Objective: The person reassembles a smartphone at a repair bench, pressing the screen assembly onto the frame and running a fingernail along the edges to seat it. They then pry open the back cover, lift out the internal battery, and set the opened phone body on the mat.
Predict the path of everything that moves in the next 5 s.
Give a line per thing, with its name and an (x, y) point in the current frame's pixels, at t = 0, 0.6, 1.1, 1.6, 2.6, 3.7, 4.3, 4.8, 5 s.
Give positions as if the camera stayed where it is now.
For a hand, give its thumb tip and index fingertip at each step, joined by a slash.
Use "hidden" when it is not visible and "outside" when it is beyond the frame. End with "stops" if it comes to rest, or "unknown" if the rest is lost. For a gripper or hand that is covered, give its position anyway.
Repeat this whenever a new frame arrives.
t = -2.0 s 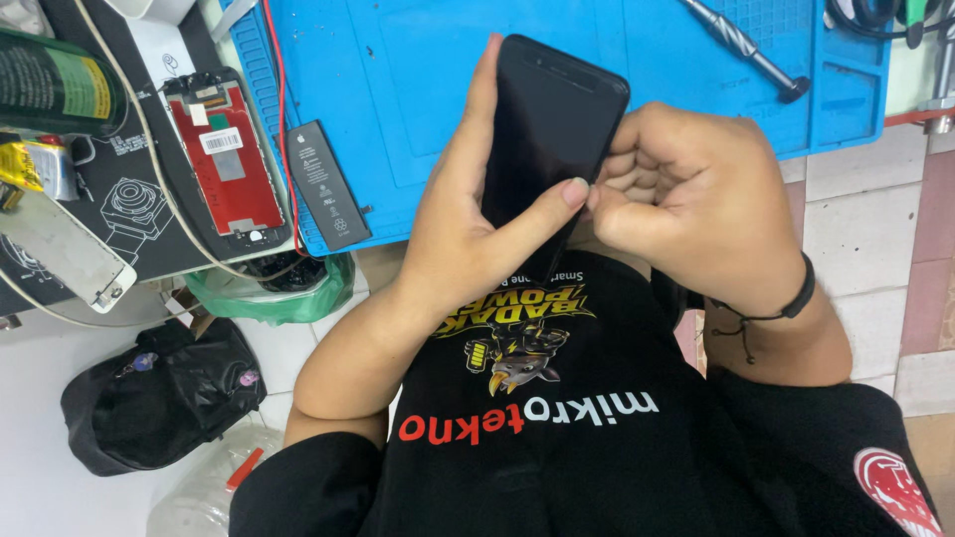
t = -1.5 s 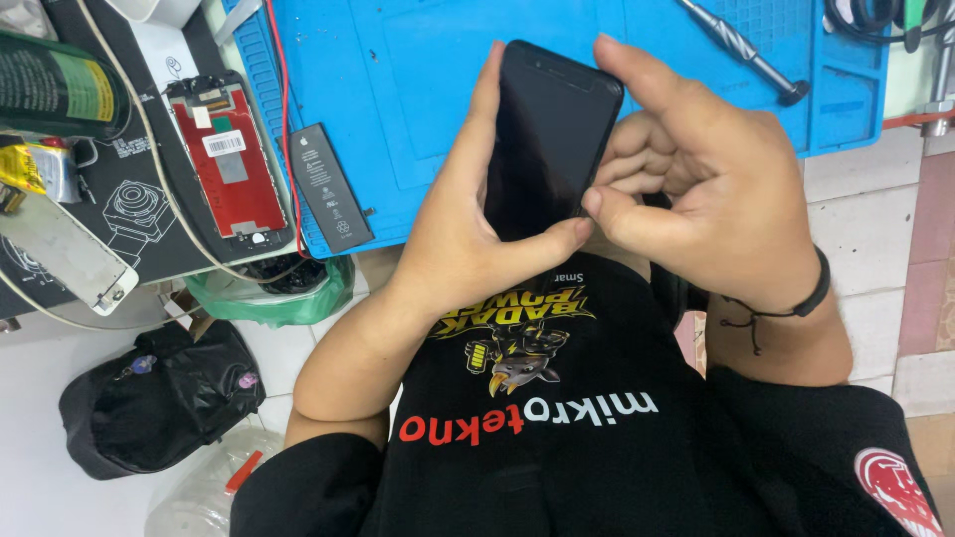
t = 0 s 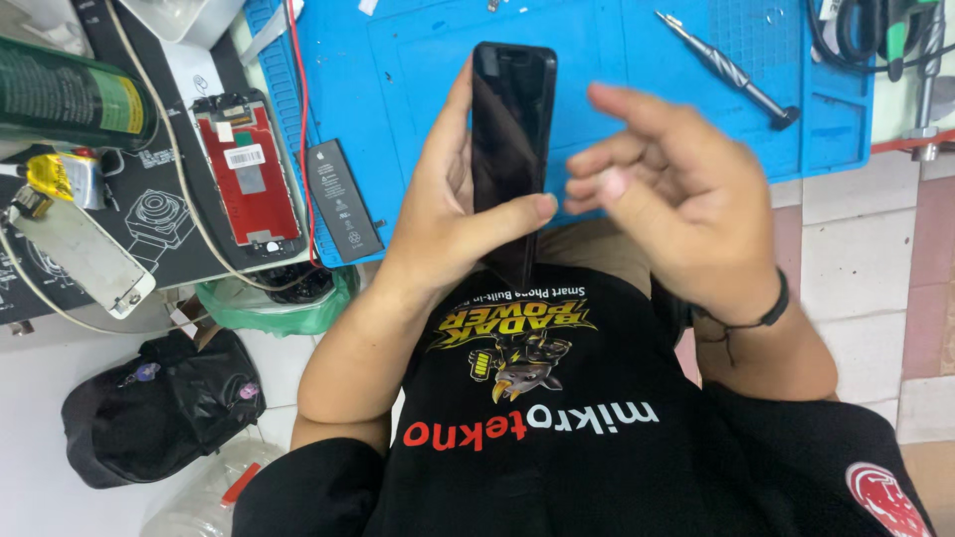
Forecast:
smartphone body with black screen: (512, 152) (536, 127) (542, 124) (544, 123) (552, 124) (555, 106) (568, 108) (570, 127) (591, 128)
black phone back cover: hidden (507, 131) (534, 124) (532, 127) (539, 132) (547, 111) (560, 109) (548, 129) (568, 123)
left hand: (550, 213)/(489, 60) (548, 250)/(503, 116) (554, 279)/(533, 141) (544, 275)/(524, 150) (541, 268)/(523, 151) (544, 260)/(525, 156) (548, 252)/(537, 162) (585, 281)/(543, 126) (577, 268)/(545, 127)
right hand: (599, 190)/(591, 114) (545, 237)/(571, 103) (544, 252)/(558, 121) (539, 261)/(562, 109) (538, 253)/(561, 107) (540, 232)/(545, 117) (556, 236)/(557, 107) (583, 242)/(545, 154) (583, 227)/(550, 153)

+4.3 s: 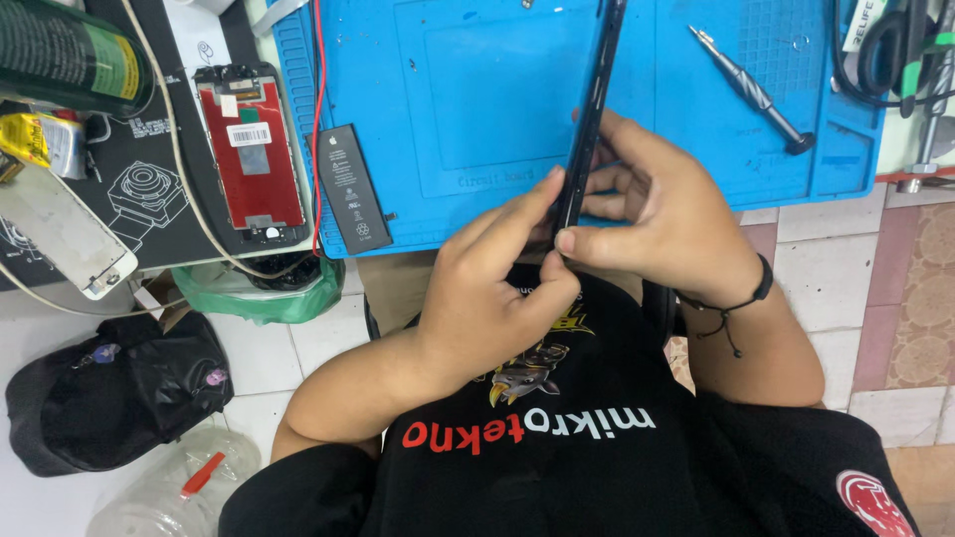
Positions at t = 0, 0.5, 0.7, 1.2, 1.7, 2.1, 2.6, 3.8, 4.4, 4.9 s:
smartphone body with black screen: (589, 119) (588, 138) (608, 140) (551, 118) (508, 133) stops
black phone back cover: (582, 119) (566, 137) (587, 134) hidden hidden hidden hidden hidden (521, 136) (522, 137)
left hand: (559, 259)/(559, 171) (593, 290)/(563, 134) (586, 276)/(564, 135) (542, 240)/(530, 127) (559, 223)/(510, 127) (558, 228)/(511, 144) (566, 228)/(486, 103) (562, 225)/(510, 114) (552, 237)/(480, 99) (550, 236)/(506, 114)
right hand: (566, 244)/(574, 116) (591, 251)/(557, 161) (593, 236)/(562, 161) (588, 224)/(593, 101) (566, 275)/(565, 176) (570, 276)/(560, 184) (579, 255)/(572, 184) (584, 254)/(577, 201) (573, 246)/(575, 207) (574, 245)/(564, 188)

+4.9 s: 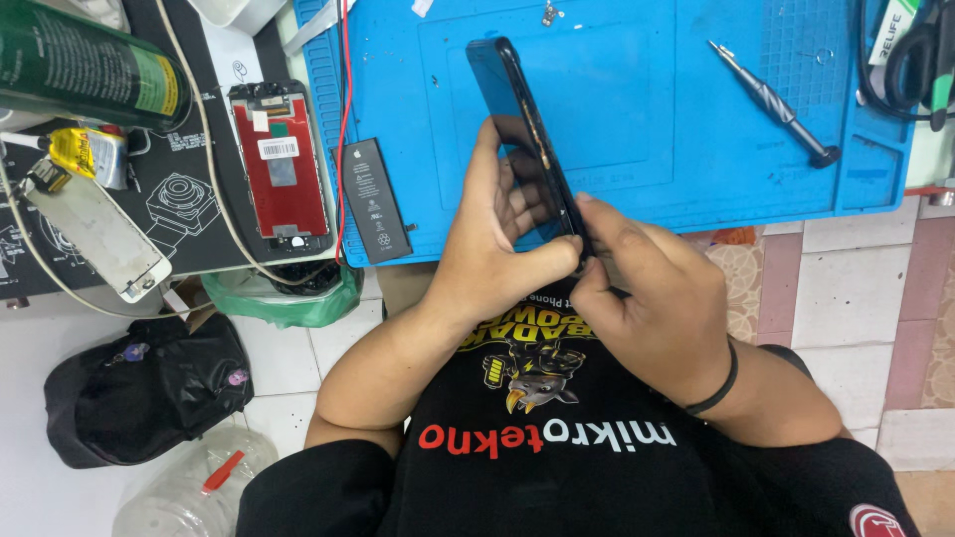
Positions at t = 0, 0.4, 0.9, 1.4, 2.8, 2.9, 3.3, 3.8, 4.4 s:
smartphone body with black screen: (530, 152) (532, 153) (572, 140) (584, 142) (596, 146) (606, 142) (592, 160) (604, 163) (579, 158)
black phone back cover: (543, 149) (543, 153) hidden hidden hidden (586, 142) (586, 160) (594, 164) (561, 176)
left hand: (570, 247)/(528, 127) (569, 250)/(520, 116) (579, 232)/(531, 73) (568, 229)/(537, 70) (597, 258)/(540, 116) (605, 283)/(571, 148) (600, 296)/(580, 165) (605, 301)/(584, 163) (540, 163)/(524, 93)
right hand: (594, 257)/(586, 200) (590, 258)/(584, 194) (645, 151)/(657, 87) (657, 162)/(673, 107) (576, 237)/(626, 110) (584, 237)/(605, 120) (593, 250)/(596, 135) (594, 262)/(605, 120) (586, 260)/(604, 107)

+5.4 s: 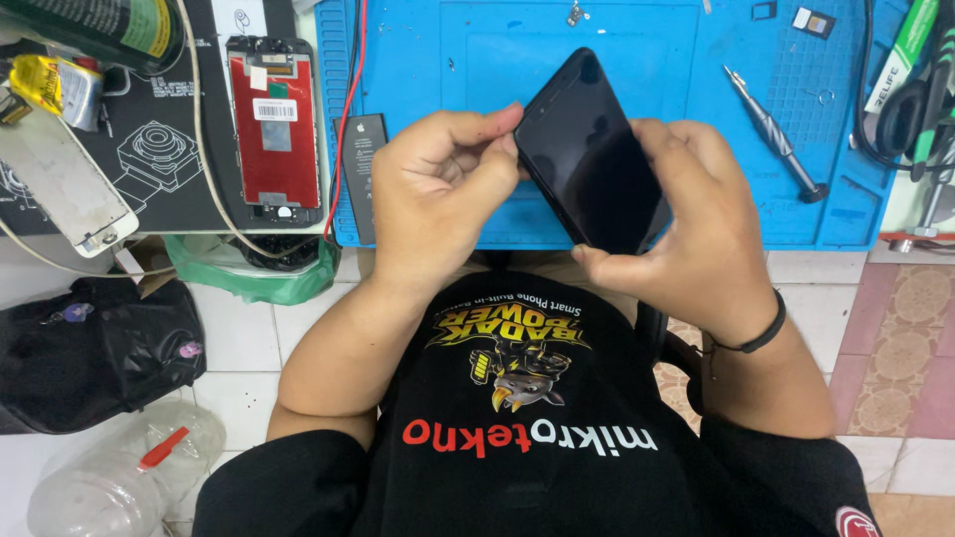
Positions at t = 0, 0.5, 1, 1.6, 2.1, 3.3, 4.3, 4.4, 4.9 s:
smartphone body with black screen: (594, 157) (576, 165) (573, 167) (597, 173) (575, 155) (604, 165) (656, 152) (662, 153) (654, 161)
black phone back cover: (549, 194) (560, 168) (557, 167) (567, 171) (559, 159) (565, 164) (560, 166) (553, 165) (524, 167)
left hand: (512, 147)/(514, 109) (576, 211)/(558, 118) (560, 203)/(555, 129) (568, 198)/(554, 119) (568, 187)/(552, 114) (565, 186)/(549, 113) (542, 185)/(553, 115) (528, 185)/(558, 129) (482, 184)/(545, 156)
right hand: (589, 250)/(636, 130) (575, 269)/(598, 132) (560, 264)/(593, 141) (593, 253)/(608, 142) (570, 247)/(597, 135) (611, 233)/(612, 136) (716, 197)/(629, 155) (715, 199)/(627, 155) (686, 205)/(626, 157)

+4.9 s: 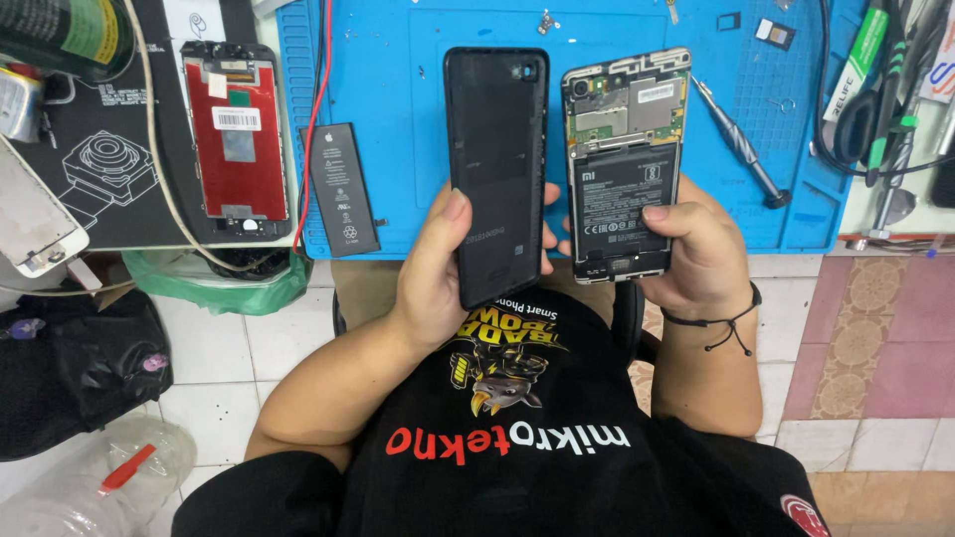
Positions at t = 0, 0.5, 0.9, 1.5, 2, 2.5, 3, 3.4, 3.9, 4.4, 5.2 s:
smartphone body with black screen: (624, 167) (618, 169) (595, 184) (573, 172) stops
black phone back cover: (497, 176) (482, 177) (443, 176) (411, 180) (416, 187) (429, 190) (453, 186) (482, 189) (448, 183) (454, 183) (456, 176)
left hand: (455, 194)/(517, 164) (441, 205)/(509, 169) (398, 209)/(485, 184) (356, 213)/(473, 195) (359, 221)/(470, 194) (371, 214)/(487, 203) (396, 203)/(504, 197) (415, 206)/(500, 186) (380, 193)/(493, 197) (390, 201)/(487, 185) (404, 195)/(461, 166)
right hand: (655, 211)/(597, 163) (658, 203)/(597, 163) (620, 199)/(604, 156) (580, 184)/(575, 135) (581, 251)/(574, 209) (563, 264)/(554, 216) (615, 256)/(631, 202) (590, 234)/(619, 159) (609, 244)/(641, 184) (607, 248)/(647, 169) (605, 237)/(631, 171)

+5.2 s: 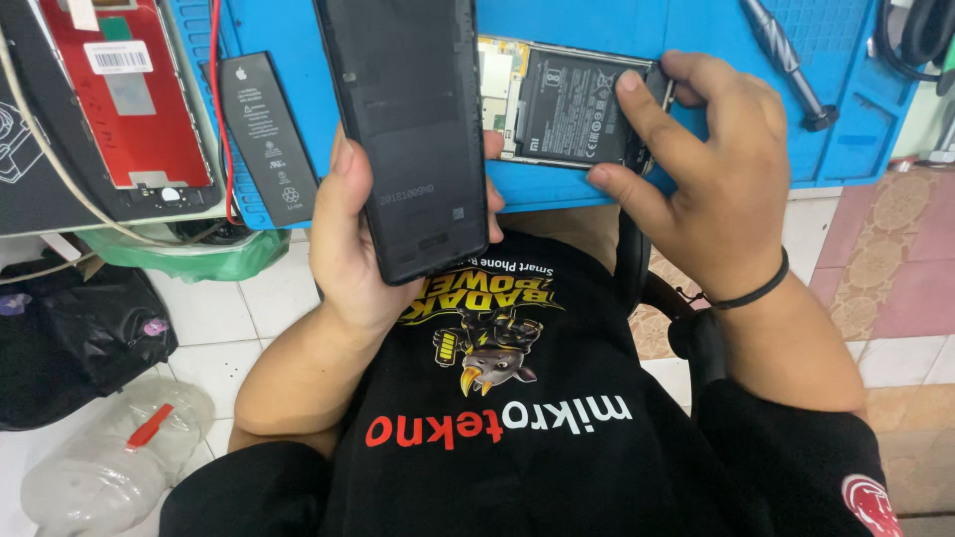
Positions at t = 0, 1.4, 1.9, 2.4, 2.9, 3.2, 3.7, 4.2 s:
black phone back cover: (409, 116) (421, 115) (406, 119) (387, 116) (363, 123) (360, 126) (350, 128) (374, 126)
left hand: (343, 148)/(416, 103) (352, 147)/(429, 109) (332, 150)/(417, 108) (311, 153)/(420, 121) (278, 157)/(429, 136) (274, 166)/(426, 133) (271, 178)/(430, 157) (295, 171)/(449, 150)
right hand: (599, 178)/(630, 94) (579, 177)/(544, 78) (580, 182)/(577, 86) (577, 183)/(593, 101) (583, 184)/(588, 100) (571, 183)/(596, 105) (623, 181)/(646, 142) (632, 174)/(637, 138)

